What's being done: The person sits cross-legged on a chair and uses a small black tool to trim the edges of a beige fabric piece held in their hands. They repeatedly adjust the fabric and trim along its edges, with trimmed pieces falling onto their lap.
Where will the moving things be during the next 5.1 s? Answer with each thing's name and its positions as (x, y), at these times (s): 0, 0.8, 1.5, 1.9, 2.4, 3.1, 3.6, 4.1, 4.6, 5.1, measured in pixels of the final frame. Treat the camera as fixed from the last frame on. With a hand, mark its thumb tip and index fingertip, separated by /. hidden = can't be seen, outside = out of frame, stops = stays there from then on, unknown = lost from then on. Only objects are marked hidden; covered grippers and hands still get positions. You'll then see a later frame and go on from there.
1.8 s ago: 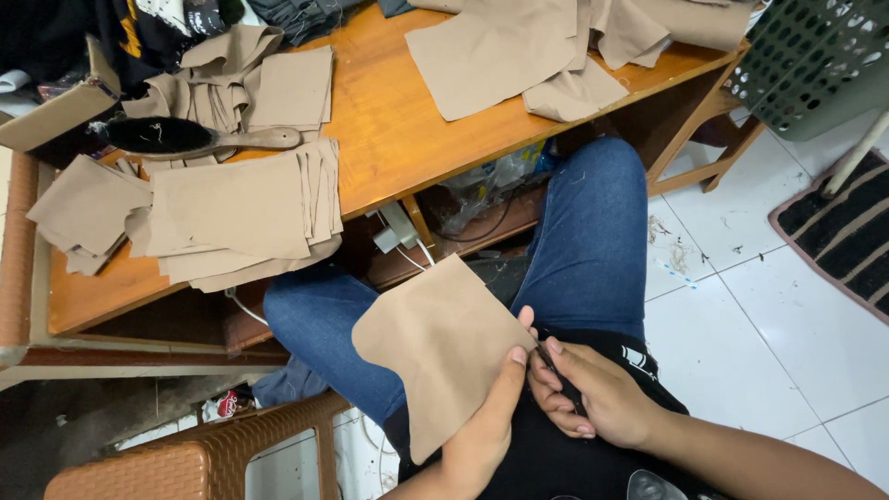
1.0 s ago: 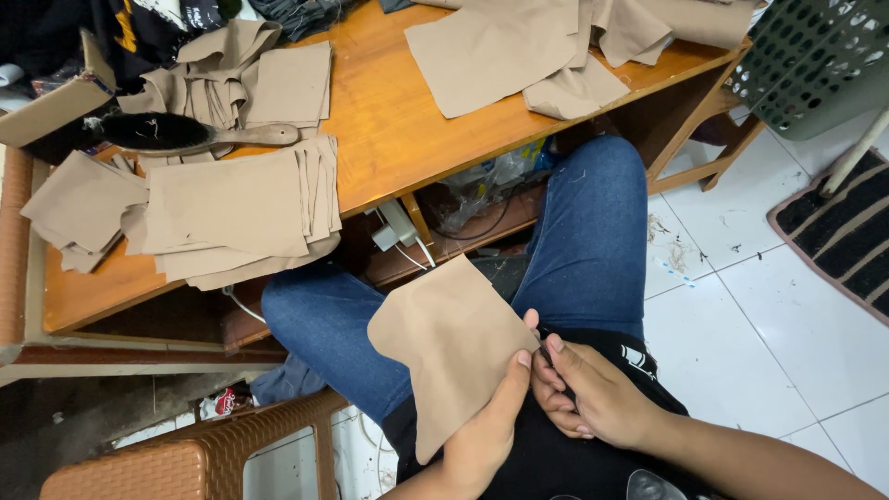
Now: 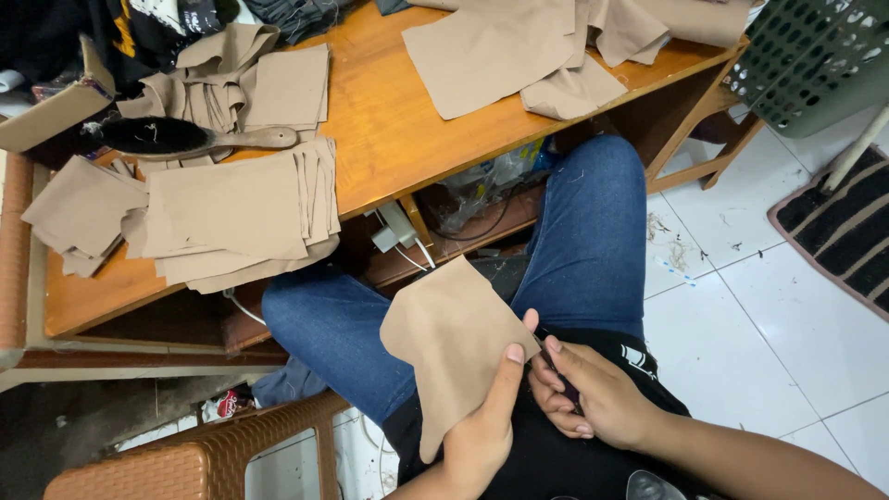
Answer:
beige fabric piece: (454, 346) (458, 345) (457, 344) (456, 343) (458, 342) (456, 343) (454, 312) (445, 380) (455, 354) (442, 406)
small black thread snips: (560, 375) (558, 370) (561, 373) (556, 370) (560, 372) (560, 368) (576, 336) (579, 351) (593, 343) (576, 408)
left hand: (518, 348)/(532, 320) (522, 350)/(533, 321) (521, 347)/(548, 351) (520, 350)/(530, 322) (522, 347)/(546, 358) (522, 346)/(539, 327) (467, 413)/(463, 308) (327, 275)/(405, 274) (399, 344)/(385, 356) (369, 317)/(341, 364)
right hand: (549, 334)/(559, 387) (552, 332)/(554, 384) (549, 330)/(556, 382) (548, 328)/(556, 382) (548, 329)/(557, 382) (552, 327)/(558, 379) (545, 336)/(558, 358) (550, 340)/(551, 352) (566, 325)/(567, 343) (546, 421)/(577, 427)

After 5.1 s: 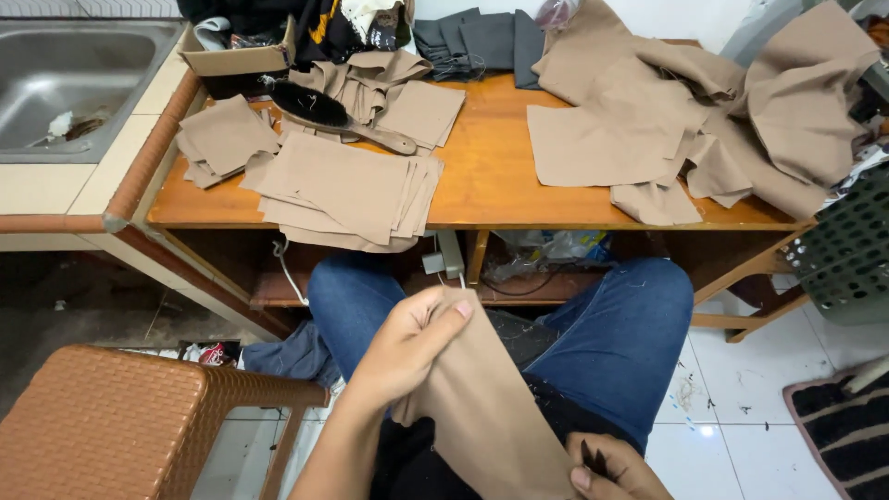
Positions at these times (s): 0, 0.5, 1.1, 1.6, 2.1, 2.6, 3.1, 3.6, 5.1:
beige fabric piece: (486, 407) (484, 417) (506, 425) (508, 440) (507, 427) (521, 430) (518, 424) stops
small black thread snips: (594, 462) (593, 476) (594, 467) (591, 462) (573, 469) (581, 465) (577, 458) (572, 454) (566, 446)
left hand: (466, 303)/(429, 331) (456, 307)/(458, 347) (511, 394)/(492, 330) (523, 416)/(497, 354) (526, 416)/(516, 352) (537, 403)/(517, 343) (538, 397)/(500, 353) stops
right hand: (565, 462)/(587, 482) (562, 473)/(584, 496) (569, 461)/(589, 487) (594, 424)/(574, 464) (572, 428)/(556, 467) (578, 424)/(528, 445) (570, 416)/(521, 437) (567, 412)/(537, 454) (566, 412)/(544, 456)

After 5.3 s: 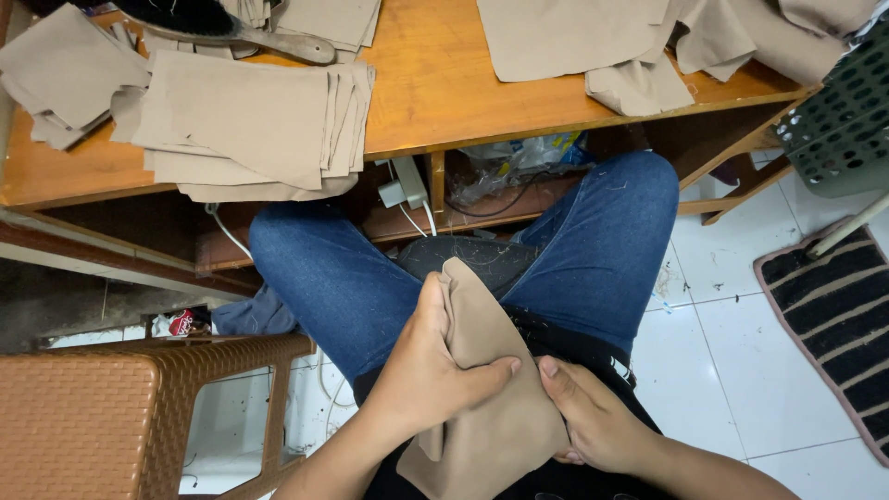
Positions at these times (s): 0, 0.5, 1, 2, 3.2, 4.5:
beige fabric piece: (489, 400) (495, 406) (498, 407) (499, 406) (506, 410) (506, 407)
left hand: (515, 360)/(464, 317) (522, 364)/(475, 318) (529, 368)/(475, 322) (528, 365)/(470, 324) (532, 368)/(499, 333) (531, 362)/(499, 328)
right hand: (547, 362)/(526, 412) (551, 357)/(536, 408) (549, 353)/(535, 409) (547, 355)/(533, 407) (555, 346)/(529, 394) (558, 340)/(534, 392)

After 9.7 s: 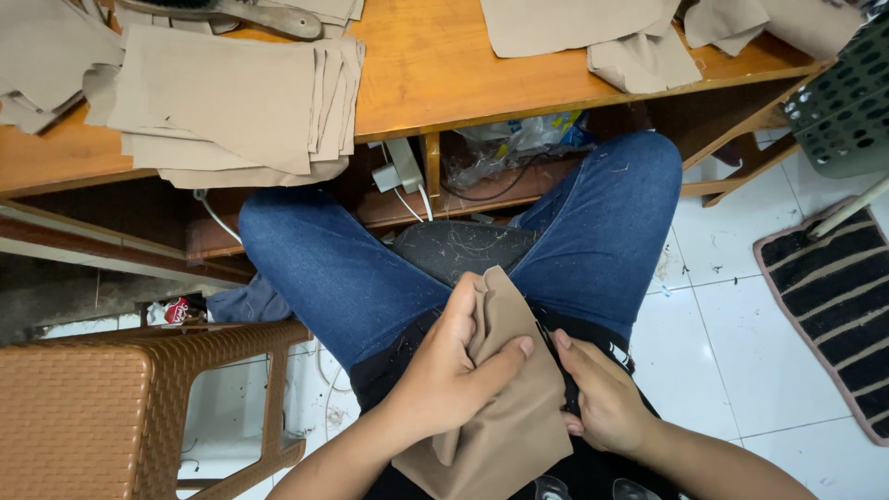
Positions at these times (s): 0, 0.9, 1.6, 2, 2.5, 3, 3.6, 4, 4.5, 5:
beige fabric piece: (510, 400) (514, 409) (514, 409) (514, 409) (514, 410) (517, 417) stops
left hand: (526, 341)/(502, 325) (542, 357)/(510, 338) (541, 356)/(508, 338) (542, 357)/(510, 338) (542, 358)/(519, 335) (549, 370)/(518, 348) (548, 371)/(519, 346) (550, 372)/(521, 347) (548, 372)/(527, 345) (555, 384)/(533, 347)

